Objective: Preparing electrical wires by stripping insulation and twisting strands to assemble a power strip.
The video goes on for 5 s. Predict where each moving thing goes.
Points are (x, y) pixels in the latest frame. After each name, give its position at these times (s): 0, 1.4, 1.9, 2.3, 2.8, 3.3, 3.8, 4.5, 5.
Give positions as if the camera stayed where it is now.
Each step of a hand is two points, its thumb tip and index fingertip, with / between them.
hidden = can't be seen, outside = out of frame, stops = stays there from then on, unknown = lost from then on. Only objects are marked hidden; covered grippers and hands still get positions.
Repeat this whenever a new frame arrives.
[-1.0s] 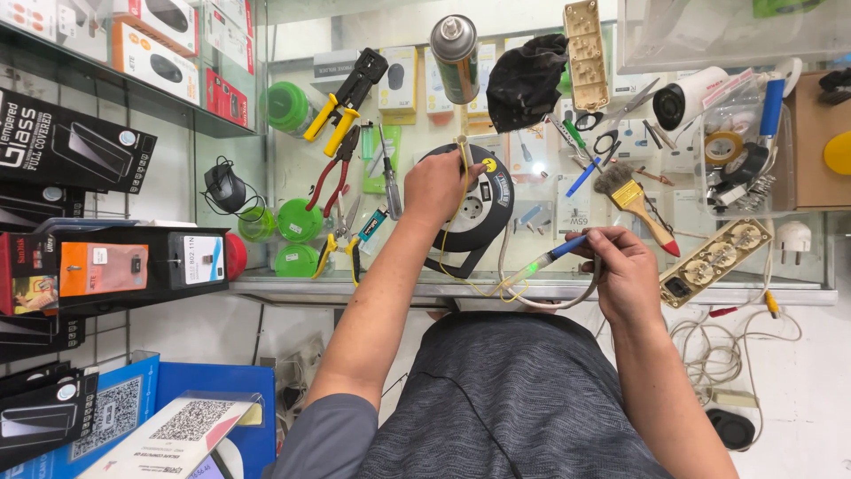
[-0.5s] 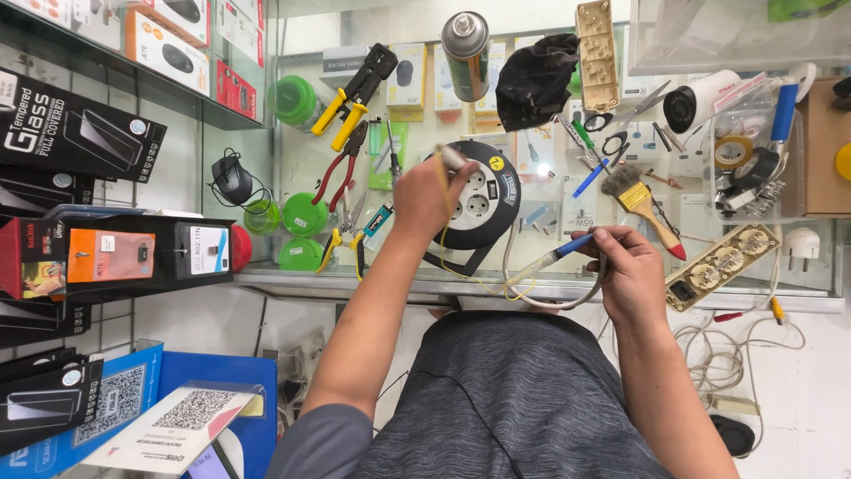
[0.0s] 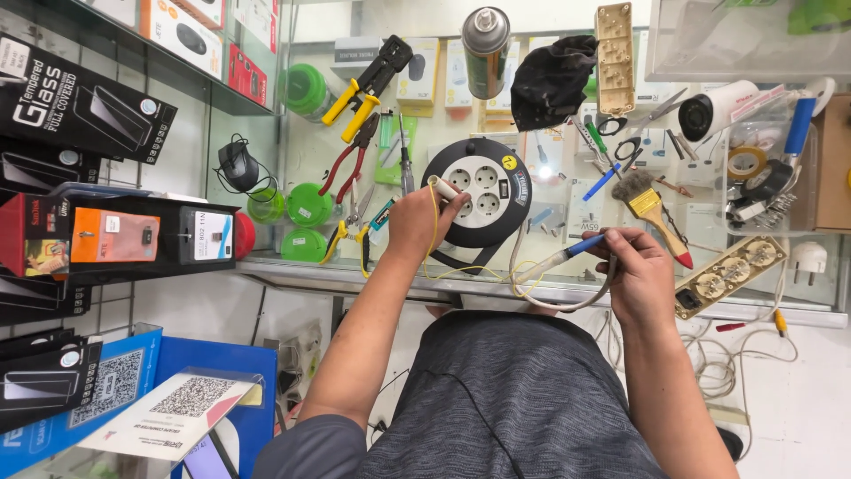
blue-handled tester pen with indicator light: (564, 255) (564, 260) (568, 260) (572, 261) (573, 258) (577, 257) (576, 256) (575, 221) hidden
metal test probe with yellow wire: (444, 189) (485, 187) (493, 187) (493, 187) (493, 187) (493, 187) (493, 187) (484, 156) (518, 208)
left hand: (465, 196)/(457, 199) (500, 197)/(478, 201) (465, 180)/(474, 161) (507, 186)/(516, 150) (510, 191)/(516, 149) (509, 191)/(517, 148) (508, 191)/(517, 150) (488, 159)/(496, 158) (534, 218)/(539, 219)
right hand: (610, 231)/(607, 230) (610, 237)/(607, 236) (613, 238)/(609, 237) (613, 241)/(612, 241) (620, 239)/(616, 239) (622, 238)/(619, 238) (622, 237)/(619, 237) (615, 193)/(614, 196) (666, 179)/(693, 172)

